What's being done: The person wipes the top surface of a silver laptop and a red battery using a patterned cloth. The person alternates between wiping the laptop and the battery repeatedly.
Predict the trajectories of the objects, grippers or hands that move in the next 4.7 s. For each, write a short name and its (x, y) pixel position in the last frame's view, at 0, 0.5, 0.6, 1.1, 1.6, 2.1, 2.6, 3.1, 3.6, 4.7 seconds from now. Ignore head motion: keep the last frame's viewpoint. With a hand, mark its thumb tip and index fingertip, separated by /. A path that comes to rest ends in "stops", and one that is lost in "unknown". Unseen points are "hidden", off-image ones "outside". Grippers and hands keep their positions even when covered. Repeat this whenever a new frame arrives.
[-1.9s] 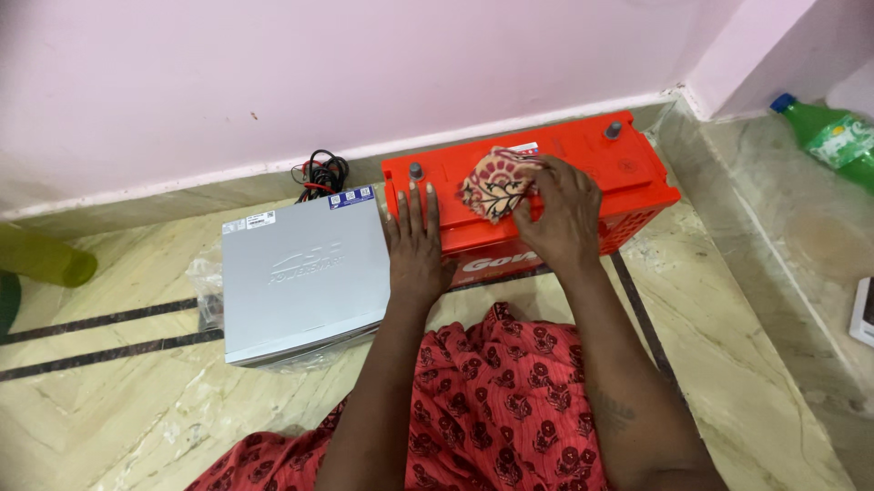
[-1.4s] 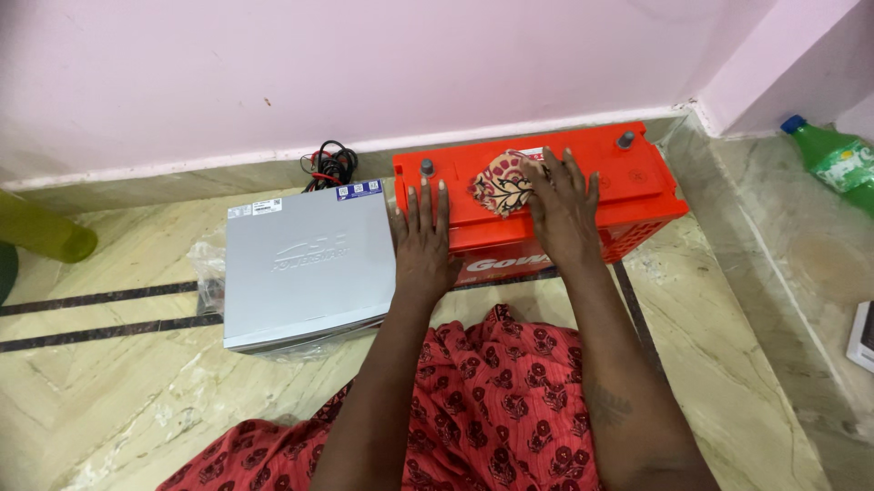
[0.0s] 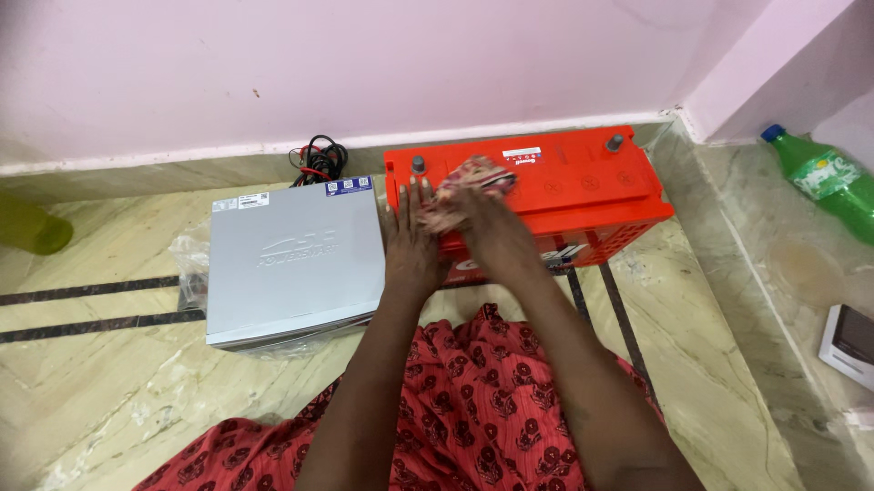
patterned red and cream cloth: (466, 192) (571, 191) (513, 205) (631, 196) (481, 221) (524, 214) (371, 299) (360, 243) (318, 264) (249, 268)
left hand: (461, 253)/(434, 185) (453, 262)/(427, 188) (454, 256)/(429, 186) (453, 262)/(423, 186) (458, 254)/(405, 185) (457, 260)/(410, 186) (375, 368)/(339, 310) (294, 349)/(274, 320) (324, 304)/(319, 273) (286, 289)/(266, 261)
right hand: (467, 223)/(460, 184) (555, 207)/(566, 188) (504, 229)/(509, 202) (603, 213)/(628, 189) (468, 246)/(491, 244) (505, 226)/(516, 230) (383, 331)/(367, 294) (369, 270)/(364, 254) (372, 313)/(361, 284) (385, 308)/(381, 283)

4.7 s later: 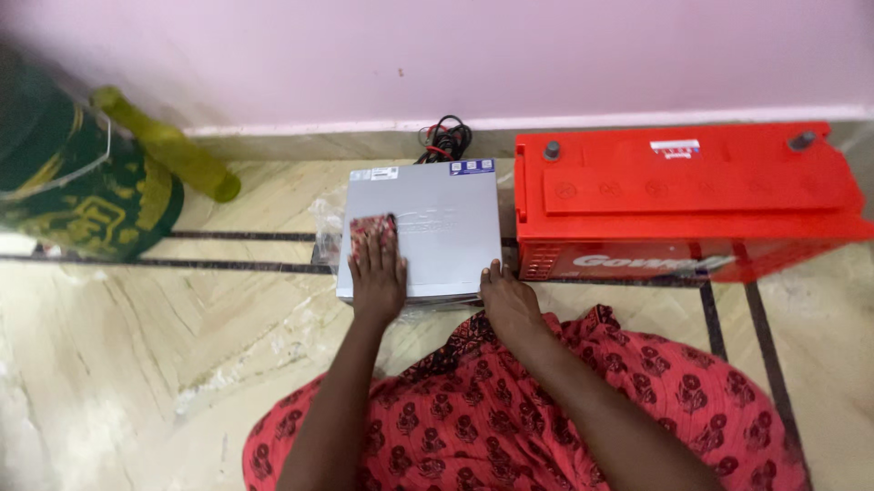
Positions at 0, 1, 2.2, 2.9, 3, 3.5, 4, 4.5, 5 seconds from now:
patterned red and cream cloth: (373, 237) (410, 185) (455, 170) (397, 251) (417, 255) (407, 274) (446, 171) (360, 218) (441, 234)
left hand: (402, 261)/(387, 232) (435, 202)/(425, 179) (475, 196)/(469, 167) (422, 276)/(411, 245) (436, 289)/(435, 258) (366, 264)/(346, 242) (371, 268)/(350, 241) stops
right hand: (492, 294)/(491, 268) (462, 293)/(478, 243) (469, 268)/(485, 229) (476, 263)/(486, 228) (476, 266)/(482, 232) (397, 305)/(410, 264) (423, 195)/(449, 161) (359, 261)/(356, 227) (435, 262)/(434, 238)

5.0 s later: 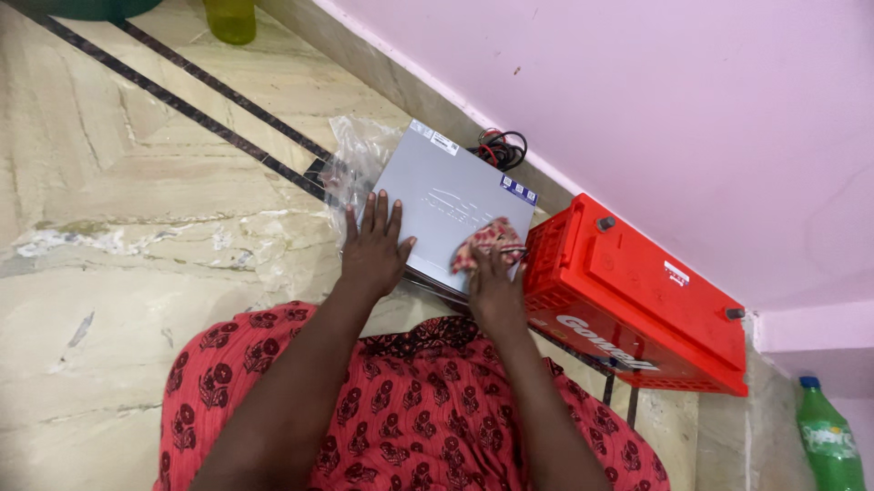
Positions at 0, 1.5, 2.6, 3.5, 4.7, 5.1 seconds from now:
patterned red and cream cloth: (490, 250) (494, 268) (486, 244) (473, 172) (464, 216) (442, 162)
left hand: (413, 238)/(397, 199) (422, 250)/(407, 208) (423, 247)/(408, 204) (421, 247)/(406, 206) (470, 237)/(466, 199) (452, 173)/(440, 141)
right hand: (472, 271)/(477, 247) (461, 271)/(482, 254) (456, 263)/(474, 235) (442, 192)/(460, 166) (482, 256)/(499, 230) (478, 253)/(496, 228)

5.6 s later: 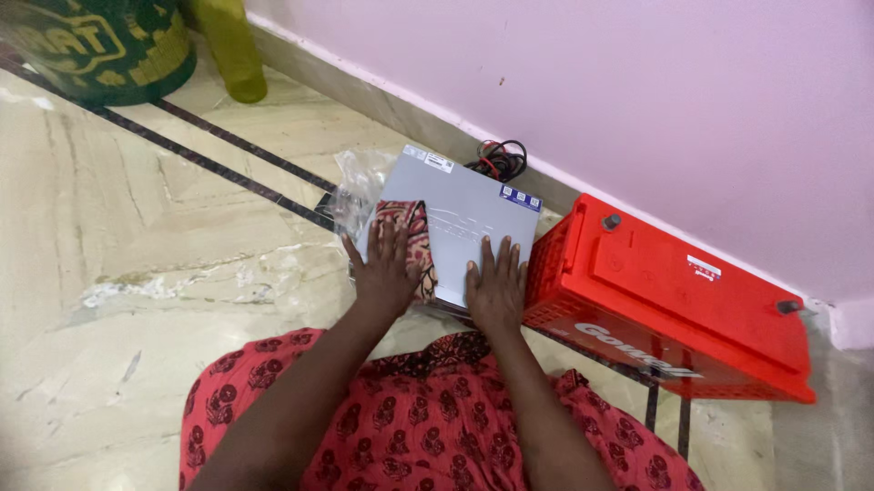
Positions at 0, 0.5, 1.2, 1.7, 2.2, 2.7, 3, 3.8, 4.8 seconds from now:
patterned red and cream cloth: (406, 245) (433, 201) (463, 242) (458, 242) (502, 187) (519, 236) (504, 272) (483, 180) (507, 230)
left hand: (416, 263)/(401, 228) (449, 216)/(428, 184) (463, 270)/(460, 233) (409, 252)/(392, 221) (416, 251)/(393, 216) (416, 255)/(394, 218) (414, 258)/(391, 221) (421, 256)/(398, 220) (409, 256)/(368, 223)
right hand: (471, 265)/(490, 238) (468, 264)/(491, 237) (471, 266)/(483, 239) (428, 272)/(439, 242) (472, 199)/(487, 180) (481, 248)/(502, 227) (465, 290)/(486, 264) (450, 206)/(463, 183) (476, 249)/(495, 223)

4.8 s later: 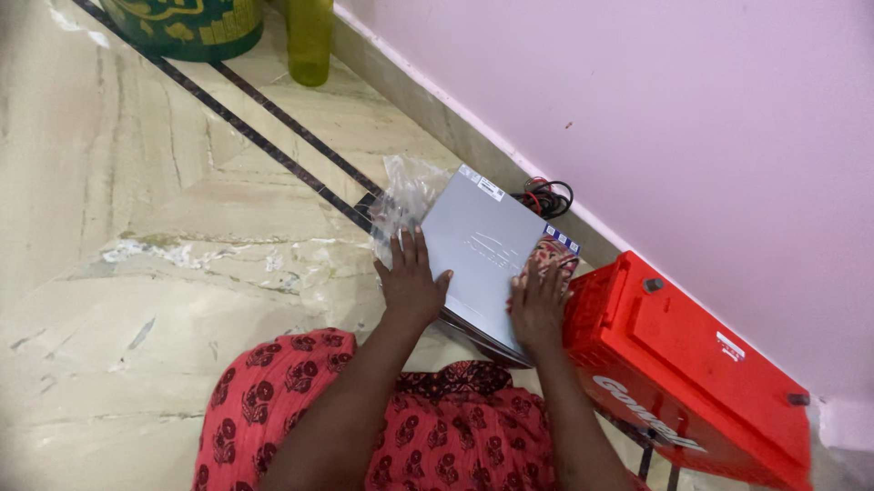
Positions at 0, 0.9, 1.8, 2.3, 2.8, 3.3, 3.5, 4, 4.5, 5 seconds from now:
patterned red and cream cloth: (549, 267) (453, 232) (566, 246) (565, 263) (553, 305) (571, 245) (571, 237) (537, 269) (514, 253) (548, 213)
left hand: (449, 273)/(415, 231) (455, 261)/(417, 231) (480, 302)/(466, 251) (482, 301)/(467, 251) (483, 304)/(469, 254) (484, 303)/(471, 253) stops
right hand: (515, 280)/(537, 258) (433, 283)/(437, 243) (532, 257)/(551, 238) (526, 272)/(548, 253) (511, 315)/(537, 293) (535, 253)/(555, 237) (535, 247)/(554, 230) (499, 290)/(517, 263) (481, 283)/(493, 253) (520, 234)/(533, 213)

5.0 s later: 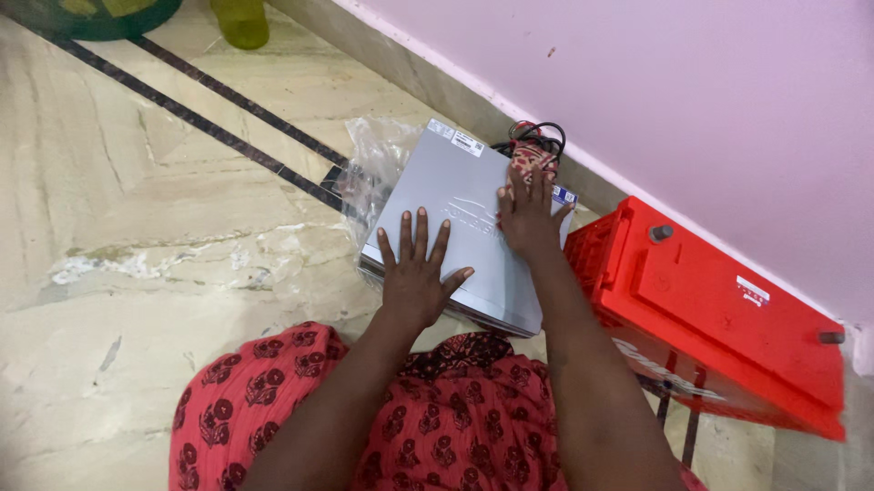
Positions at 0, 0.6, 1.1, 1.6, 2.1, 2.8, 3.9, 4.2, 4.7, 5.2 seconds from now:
patterned red and cream cloth: (531, 165) (546, 239) (507, 289) (519, 255) (517, 194) (448, 260) (476, 210) (473, 264) (479, 266) (531, 260)
left hand: (470, 270)/(445, 220) (473, 272)/(450, 222) (522, 336)/(534, 286) (527, 312)/(536, 256) (530, 230)/(520, 184) (471, 296)/(446, 244) (499, 250)/(474, 199) (491, 310)/(475, 254) (471, 325)/(470, 254) (450, 285)/(419, 224)
right hand: (501, 192)/(515, 167) (503, 263)/(524, 236) (531, 321)/(535, 280) (539, 307)/(569, 269) (510, 320)/(550, 280) (508, 321)/(546, 283) (510, 321)/(543, 284) (517, 324)/(548, 284) (487, 320)/(485, 277) (496, 293)/(531, 275)

